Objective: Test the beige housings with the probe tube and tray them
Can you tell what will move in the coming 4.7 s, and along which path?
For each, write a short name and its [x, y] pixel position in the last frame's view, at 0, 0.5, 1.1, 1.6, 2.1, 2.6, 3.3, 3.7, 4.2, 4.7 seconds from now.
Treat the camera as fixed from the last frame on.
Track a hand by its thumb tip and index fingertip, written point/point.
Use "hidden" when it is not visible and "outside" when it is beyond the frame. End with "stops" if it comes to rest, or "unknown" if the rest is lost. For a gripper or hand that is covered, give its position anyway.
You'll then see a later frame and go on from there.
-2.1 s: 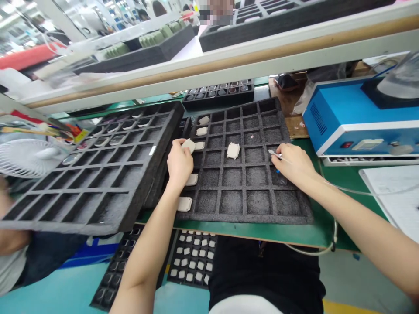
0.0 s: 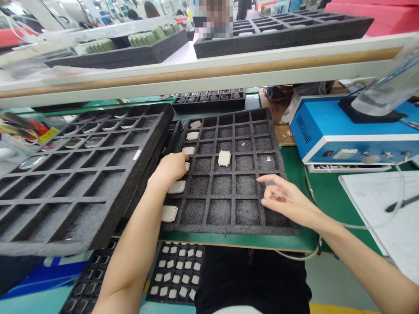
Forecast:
clear probe tube with metal tip: [337, 223] [352, 225] [329, 189] [322, 189] [312, 186] [321, 188] stops
beige housing: [186, 166] [184, 164] [247, 163] [252, 166] [252, 166] [256, 166] [253, 166] stops
left hand: [181, 168]/[188, 163] [183, 168]/[180, 165] [247, 158]/[253, 153] [253, 172]/[257, 156] [255, 173]/[259, 157] [257, 173]/[258, 157] [256, 171]/[256, 159] [256, 171]/[256, 159] [255, 171]/[256, 159] [255, 168]/[256, 159]
right hand: [261, 202]/[255, 184] [311, 209]/[301, 216] [273, 170]/[270, 171] [272, 171]/[271, 173] [269, 170]/[268, 172] [269, 171]/[269, 172] [269, 173]/[268, 173] [268, 173]/[268, 173] [268, 173]/[268, 172] [266, 177]/[265, 171]

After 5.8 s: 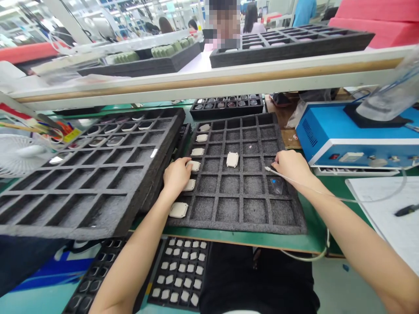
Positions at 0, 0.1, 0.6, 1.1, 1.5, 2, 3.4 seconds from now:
clear probe tube with metal tip: [334, 198] [334, 200] [336, 221] stops
beige housing: [232, 160] [232, 160] [233, 159] [249, 159] [251, 162] [251, 164] [254, 170]
tiny white plastic piece: hidden hidden [262, 159] [259, 163] [258, 167] [258, 168] hidden
left hand: [190, 165]/[191, 161] [191, 165]/[192, 158] [233, 163]/[234, 153] [251, 160]/[252, 156] [253, 163]/[255, 157] [253, 164]/[256, 158] [256, 172]/[256, 171]
right hand: [276, 163]/[278, 165] [278, 161]/[279, 165] [266, 161]/[260, 162] [261, 165]/[258, 167] [259, 168]/[258, 171] [258, 168]/[258, 172] [254, 172]/[256, 174]

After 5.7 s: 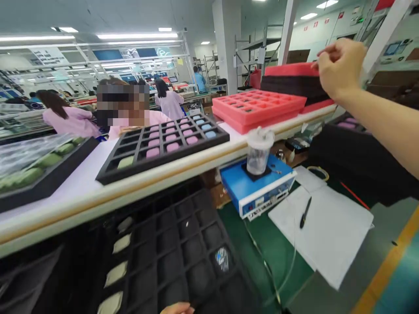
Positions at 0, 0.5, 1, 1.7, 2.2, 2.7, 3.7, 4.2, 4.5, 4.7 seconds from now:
clear probe tube with metal tip: [290, 270] [290, 270] [256, 250] [249, 232] [259, 230] [262, 239] [254, 249] [251, 250] [251, 250] [256, 248]
beige housing: hidden hidden hidden outside [89, 289] [177, 266] [194, 271] stops
right hand: [323, 60]/[318, 75] [303, 284]/[302, 284] [249, 269]/[246, 275] [203, 266]/[206, 265] [208, 269]/[209, 273] [211, 275]/[209, 278] [211, 269]/[211, 268] [209, 272]/[209, 271] [210, 271]/[210, 270] [211, 269]/[211, 268]

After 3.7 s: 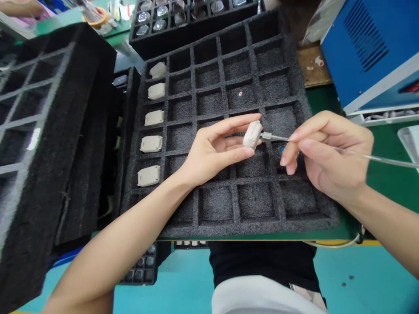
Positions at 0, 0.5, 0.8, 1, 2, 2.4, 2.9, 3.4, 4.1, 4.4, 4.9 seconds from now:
clear probe tube with metal tip: [367, 157] [361, 155] [360, 155] [373, 157] [358, 159] stops
beige housing: [253, 135] [252, 136] [252, 138] [256, 136] [250, 142] stops
left hand: [260, 154]/[257, 118] [260, 156]/[256, 118] [259, 157]/[257, 118] [259, 156]/[260, 119] [260, 160]/[261, 128] [259, 163]/[260, 130] stops
right hand: [298, 141]/[292, 142] [297, 142]/[289, 143] [297, 142]/[290, 144] [296, 141]/[291, 143] [289, 147]/[284, 151] [288, 148]/[285, 152] [288, 149]/[285, 153] [289, 149]/[284, 153] [293, 149]/[283, 154] [291, 151]/[284, 155] [290, 151]/[284, 155]

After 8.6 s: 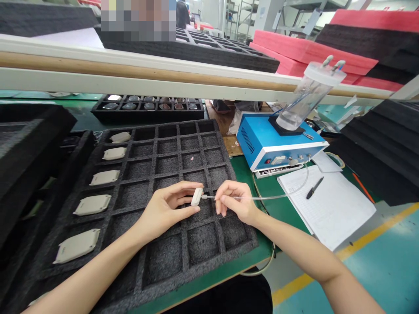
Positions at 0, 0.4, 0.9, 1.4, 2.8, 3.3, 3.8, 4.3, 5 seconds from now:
clear probe tube with metal tip: [265, 198] [267, 198] [273, 198] [275, 200] [261, 199] [275, 198] [266, 201] [252, 201] [250, 200]
beige housing: [196, 197] [198, 197] [187, 190] [119, 281] stops
beige housing: hidden hidden hidden hidden hidden [175, 202] [198, 200] stops
left hand: [202, 208]/[203, 188] [203, 209]/[203, 187] [188, 183]/[198, 180] [121, 268]/[117, 269] outside [185, 225]/[180, 193] [201, 215]/[202, 187] stops
right hand: [218, 198]/[217, 201] [218, 198]/[217, 201] [225, 190]/[224, 193] [223, 193]/[223, 196] [217, 196]/[217, 200] stops

